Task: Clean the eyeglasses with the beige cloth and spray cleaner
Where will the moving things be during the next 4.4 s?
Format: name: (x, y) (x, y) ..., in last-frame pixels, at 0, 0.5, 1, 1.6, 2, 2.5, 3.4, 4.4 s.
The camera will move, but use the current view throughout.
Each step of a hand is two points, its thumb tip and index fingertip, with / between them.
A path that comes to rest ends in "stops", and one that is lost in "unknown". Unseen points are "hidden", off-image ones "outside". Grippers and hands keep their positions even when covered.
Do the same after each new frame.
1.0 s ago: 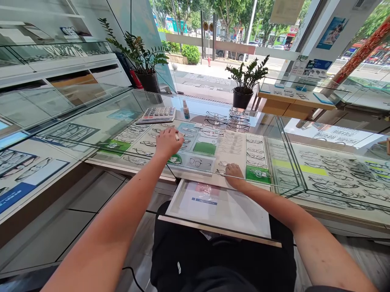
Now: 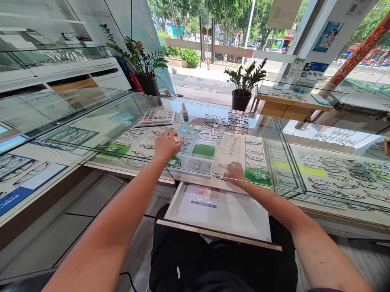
thin metal eyeglasses bunch: (238, 127) (238, 127) (238, 127) (234, 125) (217, 164) (224, 165) (227, 153) (227, 152)
right hand: (225, 173)/(228, 170) (208, 204)/(209, 204) (235, 131)/(238, 132) (241, 131)/(237, 133) (229, 168)/(221, 167) (230, 169)/(226, 167) (231, 157)/(230, 156) (232, 158)/(231, 157)

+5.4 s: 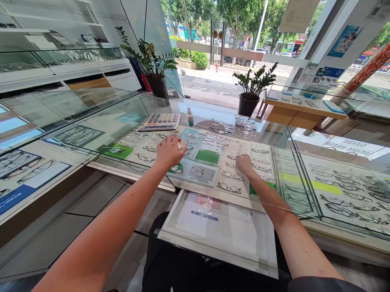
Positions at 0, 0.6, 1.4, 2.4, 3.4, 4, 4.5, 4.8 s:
dark and pink eyeglasses bunch: (245, 127) (245, 127) (242, 127) (200, 232) (235, 148) (231, 148) (237, 149) (237, 149)
right hand: (238, 162)/(236, 160) (206, 225)/(213, 226) (241, 135)/(243, 130) (217, 224)/(204, 218) (235, 155)/(236, 151) (234, 153)/(235, 152) (228, 184)/(231, 184) (231, 188)/(232, 191)

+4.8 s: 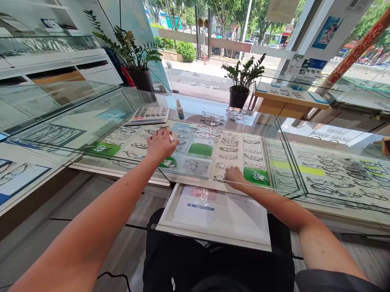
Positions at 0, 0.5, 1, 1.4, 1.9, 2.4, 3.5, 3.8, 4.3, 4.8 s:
right hand: (225, 179)/(226, 181) (226, 167)/(227, 168) (227, 169)/(228, 170) (228, 158)/(229, 157) (227, 163)/(229, 160) (226, 154)/(228, 149) (226, 157)/(226, 153) (227, 157)/(228, 155) (226, 147)/(228, 143) (231, 149)/(228, 148)

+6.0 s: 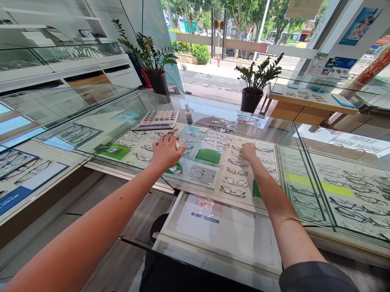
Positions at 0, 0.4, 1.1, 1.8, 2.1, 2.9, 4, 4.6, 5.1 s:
light thin-rimmed eyeglasses bunch: (249, 120) (249, 120) (249, 120) (244, 119) (242, 120) (212, 222) (238, 142) stops
right hand: (241, 153)/(240, 154) (241, 154)/(238, 154) (209, 237)/(213, 236) (247, 124)/(246, 122) (244, 125)/(245, 119) (225, 223)/(214, 216) (242, 144)/(240, 142) stops

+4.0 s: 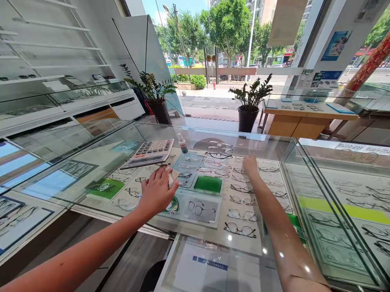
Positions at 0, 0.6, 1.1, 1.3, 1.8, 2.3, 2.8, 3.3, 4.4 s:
pinkish thin-framed eyeglasses bunch: (219, 154) (219, 154) (219, 154) (219, 154) (219, 154) (219, 154) (219, 154) (217, 156) (181, 202)
beige cleaning cloth: (171, 179) (171, 179) (172, 178) (172, 178) (173, 178) (176, 179) (178, 178) (145, 180) hidden
left hand: (175, 179)/(172, 170) (175, 179)/(172, 170) (175, 178)/(172, 170) (175, 178)/(172, 170) (176, 179)/(172, 170) (178, 182)/(174, 171) (179, 182)/(176, 169) (142, 191)/(142, 174) (140, 165)/(149, 164)
right hand: (246, 164)/(243, 163) (247, 166)/(244, 165) (245, 166)/(244, 165) (246, 166)/(244, 164) (232, 164)/(232, 161) (221, 197)/(222, 196) outside (216, 173)/(218, 169) (183, 212)/(185, 210)

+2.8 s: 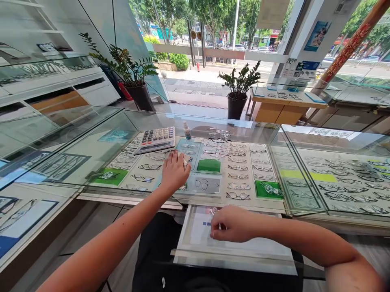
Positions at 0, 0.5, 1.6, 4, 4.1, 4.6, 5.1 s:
pinkish thin-framed eyeglasses bunch: (219, 139) (218, 141) (201, 174) (209, 217) (208, 217) (208, 220) (206, 220)
beige cleaning cloth: (185, 161) (155, 164) hidden (170, 165) (146, 165) (121, 173) (120, 168)
white desk calculator: (157, 139) (157, 139) (155, 142) (315, 178) stops
left hand: (188, 164)/(182, 154) (156, 173)/(151, 160) (150, 151)/(157, 150) (170, 175)/(177, 166) (146, 169)/(148, 161) (128, 168)/(117, 169) (113, 151)/(120, 157)
right hand: (212, 232)/(215, 234) (219, 154)/(219, 152) (204, 180)/(203, 180) (211, 220)/(212, 215) (214, 220)/(214, 220) (216, 222)/(214, 222) (214, 222)/(212, 223)

